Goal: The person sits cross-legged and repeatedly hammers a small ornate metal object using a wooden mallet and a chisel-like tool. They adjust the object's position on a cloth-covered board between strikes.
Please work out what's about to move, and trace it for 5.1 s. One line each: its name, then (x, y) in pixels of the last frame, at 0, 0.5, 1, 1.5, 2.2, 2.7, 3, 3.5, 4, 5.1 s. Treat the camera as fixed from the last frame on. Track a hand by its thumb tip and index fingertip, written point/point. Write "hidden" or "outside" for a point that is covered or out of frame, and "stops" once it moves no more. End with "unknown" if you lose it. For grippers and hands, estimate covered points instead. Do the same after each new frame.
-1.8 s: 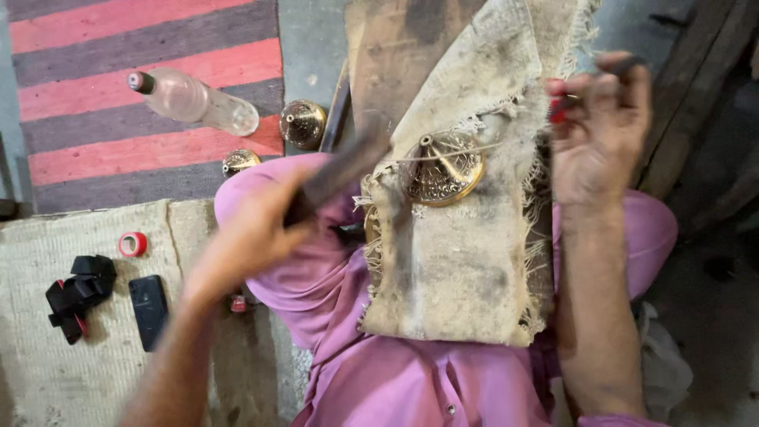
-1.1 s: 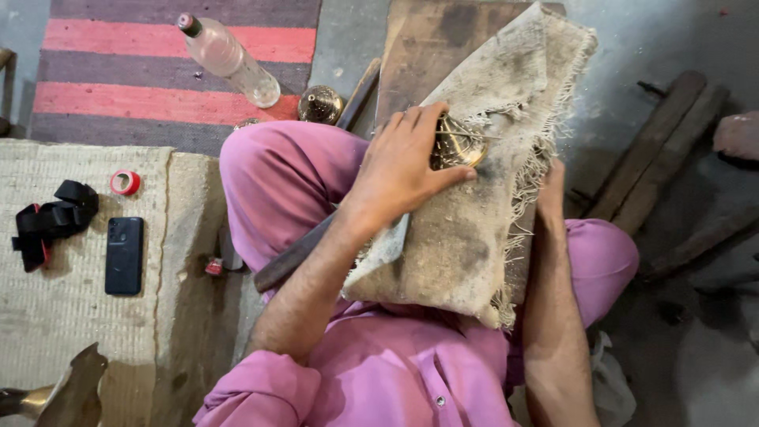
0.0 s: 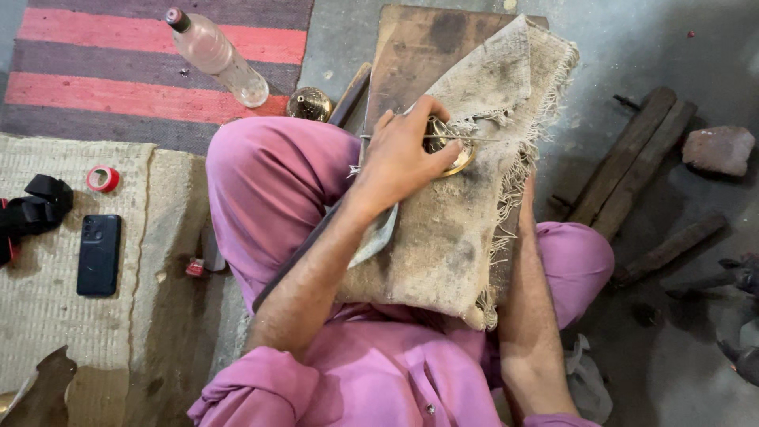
dark wooden mallet: (306, 248) (306, 248) (306, 248) (306, 248) (306, 248) (306, 248) (306, 248) (265, 228) (276, 111) (272, 59)
small chisel with red tape: hidden hidden hidden hidden (505, 187) (417, 136) (355, 95) (356, 98) (355, 107) (350, 111)
ornate brass cone: (444, 147) (443, 149) (441, 147) (414, 157) stops
thin white cord: (463, 139) (475, 126) (473, 125) (426, 118) (404, 110) (381, 134) (363, 130) stops
left hand: (458, 148)/(442, 116) (454, 115)/(458, 118) (461, 145)/(458, 131) (348, 136)/(351, 113) (349, 98)/(350, 92) (302, 114)/(305, 103) (261, 237)/(254, 197) (249, 214)/(262, 182) (232, 119)/(232, 57) (234, 33)/outside
right hand: (503, 144)/(485, 137) (511, 134)/(498, 130) (522, 156)/(497, 142) (512, 135)/(501, 127) (500, 179)/(509, 174) (409, 137)/(420, 126) (347, 103)/(353, 83) (346, 108)/(355, 89) (350, 113)/(355, 94) (354, 113)/(356, 93)

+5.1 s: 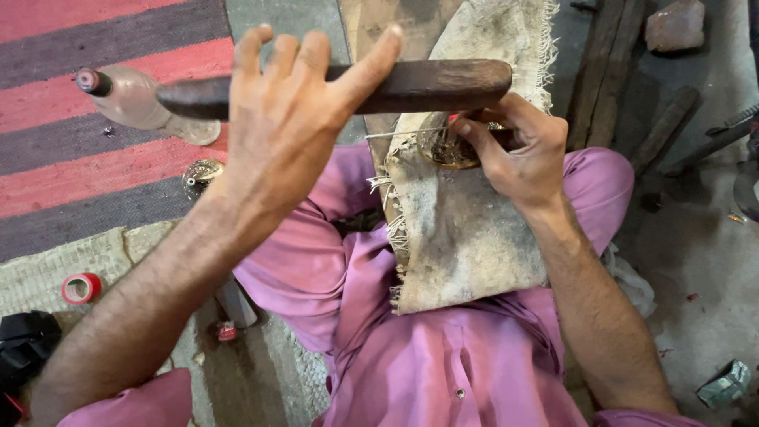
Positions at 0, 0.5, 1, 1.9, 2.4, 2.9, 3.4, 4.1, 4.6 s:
dark wooden mallet: (338, 90) (386, 58) (401, 62) (402, 18) (389, 61) (372, 49) (377, 37) (363, 21) (402, 17)
small chisel with red tape: (460, 121) (467, 113) (473, 109) (477, 109) (479, 110) (479, 110) (491, 105) stops
left hand: (329, 81)/(397, 29) (347, 97)/(388, 4) (362, 84)/outside (385, 89)/outside (339, 72)/outside (361, 42)/(432, 4) (351, 52)/outside (359, 10)/outside (383, 46)/outside
right hand: (464, 121)/(465, 99) (468, 121)/(469, 101) (470, 119)/(474, 100) (474, 125)/(478, 103) (473, 126)/(474, 108) (476, 125)/(475, 111) (485, 115)/(483, 100) (486, 107)/(485, 89) (487, 110)/(488, 87)

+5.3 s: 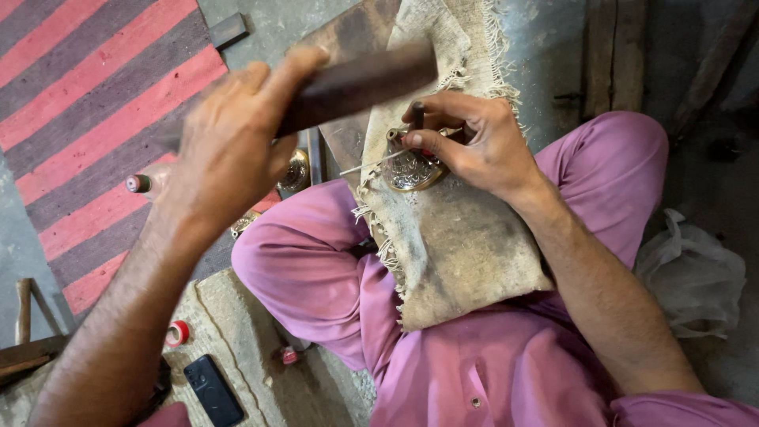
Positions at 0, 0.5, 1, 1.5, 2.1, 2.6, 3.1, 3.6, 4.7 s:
dark wooden mallet: (302, 102) (313, 86) (304, 86) (320, 73) (317, 91) (326, 25) (342, 45) (331, 56) (342, 30)
small chisel with red tape: (416, 128) (418, 127) (421, 125) (425, 117) (431, 100) (440, 93) (439, 95) (439, 93) (442, 88)
left hand: (288, 130)/(314, 61) (298, 125)/(314, 46) (287, 107)/(320, 46) (300, 117)/(322, 24) (309, 136)/(308, 60) (321, 94)/outside (319, 100)/(340, 4) (315, 102)/(337, 18) (300, 74)/(344, 6)
right hand: (411, 141)/(408, 122) (417, 139)/(412, 122) (420, 136)/(414, 120) (420, 130)/(416, 106) (434, 111)/(424, 94) (438, 107)/(431, 89) (440, 106)/(433, 89) (440, 106)/(432, 92) (443, 100)/(433, 84)

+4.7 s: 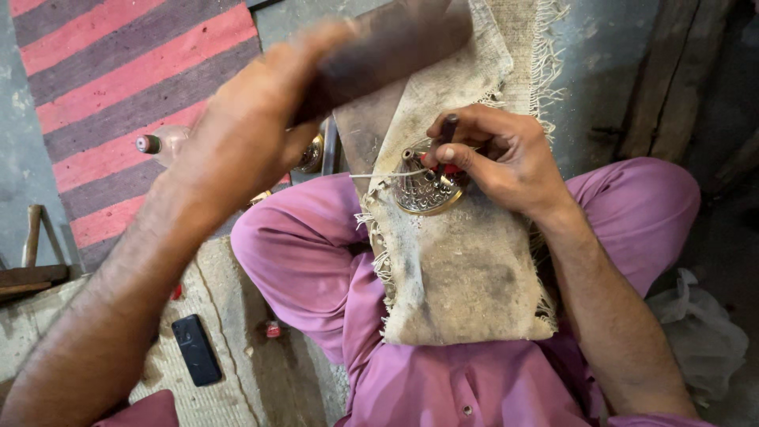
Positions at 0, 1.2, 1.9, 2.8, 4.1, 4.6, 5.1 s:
dark wooden mallet: (338, 78) (341, 254) (344, 361) hidden (305, 253) (287, 232) (280, 228)
small chisel with red tape: (445, 140) (524, 97) (544, 158) (628, 108) (391, 175) (383, 175) (384, 169)
ornate brass cone: (427, 180) (427, 180) (457, 169) (464, 161) stops
thin white cord: (416, 172) (416, 172) (461, 161) (465, 187) (471, 168) stops
left hand: (295, 103)/(348, 44) (345, 282)/(343, 233) (483, 221)/(427, 162) (403, 266)/(395, 256) (347, 258)/(316, 233) (318, 239)/(286, 189) (312, 232)/(279, 188)
right hand: (443, 153)/(436, 134) (529, 90)/(524, 80) (517, 160)/(508, 152) (618, 111)/(611, 105) (389, 181)/(380, 164) (385, 178)/(364, 162) (379, 174)/(371, 160)

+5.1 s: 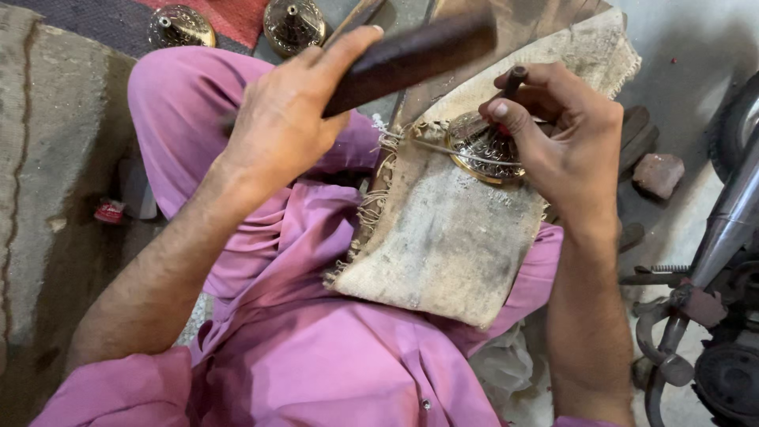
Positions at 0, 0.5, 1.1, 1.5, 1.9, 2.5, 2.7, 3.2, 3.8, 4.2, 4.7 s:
dark wooden mallet: (365, 76) (379, 49) (393, 46) (405, 43) (398, 43) (409, 64) (413, 73) (406, 86) (422, 91) (433, 91) (463, 76)
small chisel with red tape: (506, 100) (500, 98) (503, 97) (505, 96) (507, 99) (518, 112) (519, 116) (529, 112) (517, 117) (516, 117) (522, 112)
left hand: (342, 113)/(363, 32) (373, 91)/(375, 1) (373, 89)/(401, 1) (384, 87)/outside (382, 81)/outside (433, 137)/(398, 43) (401, 128)/(379, 63) (370, 117)/(392, 42) (370, 106)/(419, 44) (377, 99)/(435, 38) (412, 109)/(450, 30)
right hand: (496, 102)/(502, 81) (493, 105)/(501, 86) (493, 100)/(501, 79) (495, 103)/(502, 76) (500, 107)/(505, 79) (513, 116)/(514, 94) (512, 121)/(513, 101) (520, 116)/(522, 100) (516, 118)/(518, 101) (515, 115)/(518, 95) (518, 116)/(519, 92)

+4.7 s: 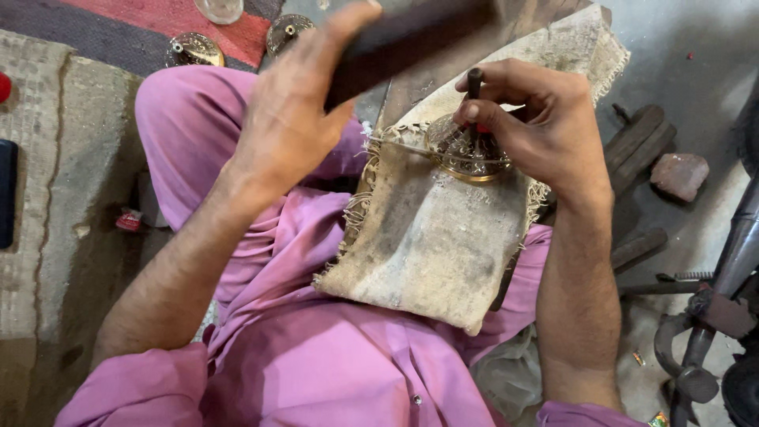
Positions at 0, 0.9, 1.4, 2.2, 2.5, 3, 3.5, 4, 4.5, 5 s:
dark wooden mallet: (370, 59) (364, 49) (378, 93) (377, 77) (403, 53) (390, 64) (418, 26) (399, 66) (341, 191) (310, 206)
small chisel with red tape: (473, 102) (496, 104) (484, 111) (492, 109) (493, 108) (492, 107) (492, 107) (494, 102) (629, 125) (566, 158)
thin white cord: (460, 159) (460, 159) (460, 159) (460, 159) (460, 159) (460, 159) (460, 159) (460, 159) (460, 159) (480, 159)
left hand: (358, 103)/(366, 19) (372, 113)/(351, 35) (353, 100)/(382, 44) (345, 116)/(371, 35) (376, 93)/(409, 19) (355, 78)/(401, 16) (389, 78)/(419, 0) (366, 81)/(416, 15) (352, 228)/(367, 166) (507, 186)/(486, 98)
right hand: (470, 106)/(467, 82) (484, 113)/(481, 90) (486, 123)/(481, 102) (484, 118)/(484, 97) (485, 117)/(487, 96) (488, 114)/(486, 93) (491, 113)/(488, 96) (493, 115)/(490, 95) (640, 123)/(641, 111) (560, 140)/(571, 128)

